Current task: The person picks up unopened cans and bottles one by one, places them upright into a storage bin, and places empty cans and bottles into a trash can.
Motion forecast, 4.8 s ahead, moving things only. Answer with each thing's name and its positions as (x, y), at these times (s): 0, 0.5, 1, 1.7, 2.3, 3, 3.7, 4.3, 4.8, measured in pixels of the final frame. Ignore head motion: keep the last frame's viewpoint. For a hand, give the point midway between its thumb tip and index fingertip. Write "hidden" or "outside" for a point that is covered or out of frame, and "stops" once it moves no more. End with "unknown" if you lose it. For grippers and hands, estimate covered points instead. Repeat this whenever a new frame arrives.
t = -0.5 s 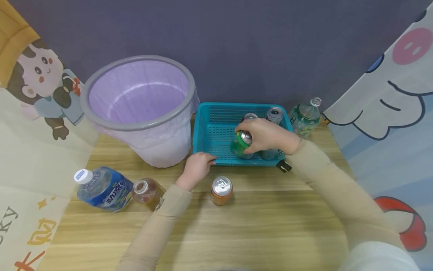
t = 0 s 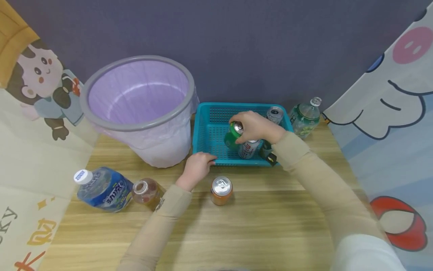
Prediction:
green soda can: (233, 135) (227, 131) (225, 131) (221, 130) stops
right hand: (234, 133) (226, 129) (224, 128) (218, 127) (218, 127) (219, 122) (218, 120) (218, 117) (227, 122)

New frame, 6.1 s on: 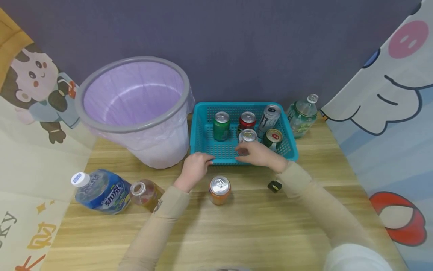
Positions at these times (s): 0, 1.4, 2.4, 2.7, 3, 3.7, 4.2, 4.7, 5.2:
orange soda can: (219, 190) (219, 190) (219, 191) (218, 192) (218, 192) (219, 189) (224, 183) (230, 167) (232, 157)
right hand: (237, 156) (225, 182) (216, 192) (215, 193) (215, 193) (216, 190) (221, 183) (229, 166) (231, 155)

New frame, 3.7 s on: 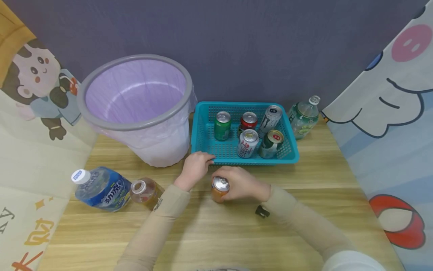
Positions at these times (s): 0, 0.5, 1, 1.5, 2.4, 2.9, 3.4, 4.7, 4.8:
orange soda can: (220, 189) (224, 183) (231, 167) (233, 157) (228, 142) (225, 143) (224, 144) stops
right hand: (217, 190) (222, 183) (230, 166) (232, 155) (227, 138) (223, 140) (222, 140) (220, 144) (220, 144)

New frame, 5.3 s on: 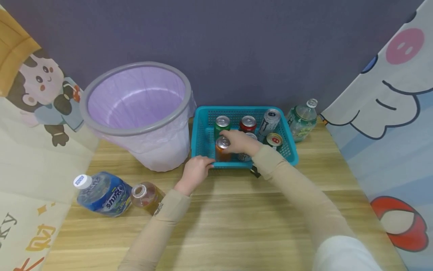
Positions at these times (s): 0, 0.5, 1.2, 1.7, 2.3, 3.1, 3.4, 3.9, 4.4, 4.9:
left hand: (216, 164) (216, 164) (214, 159) (192, 151) (138, 127) (141, 131) stops
right hand: (222, 142) (231, 149) (239, 157) (240, 160) (240, 161) (253, 151) (268, 136) (302, 111) (313, 107) (308, 102)

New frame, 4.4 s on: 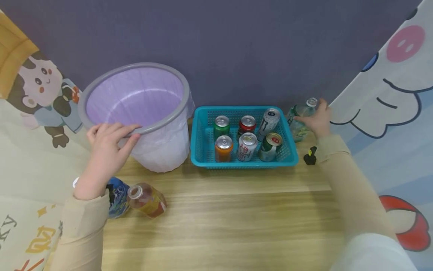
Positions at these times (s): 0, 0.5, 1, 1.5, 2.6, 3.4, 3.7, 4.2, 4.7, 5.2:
clear plastic bottle with green label: (301, 120) (300, 121) (302, 121) (302, 121) (307, 107) (304, 93) (291, 90) (264, 81) (224, 71) (187, 78)
right hand: (313, 106) (308, 101) (311, 107) (311, 113) (317, 99) (316, 88) (305, 84) (284, 78) (247, 73) (210, 85)

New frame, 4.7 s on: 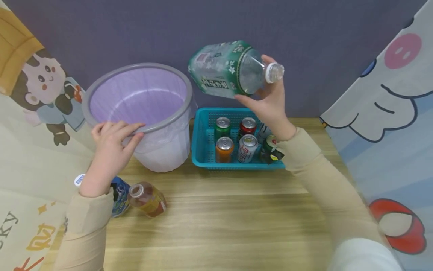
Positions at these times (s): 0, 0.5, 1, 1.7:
clear plastic bottle with green label: (230, 71) (194, 77) (173, 87) (161, 88)
right hand: (251, 74) (214, 85) (191, 93) (176, 92)

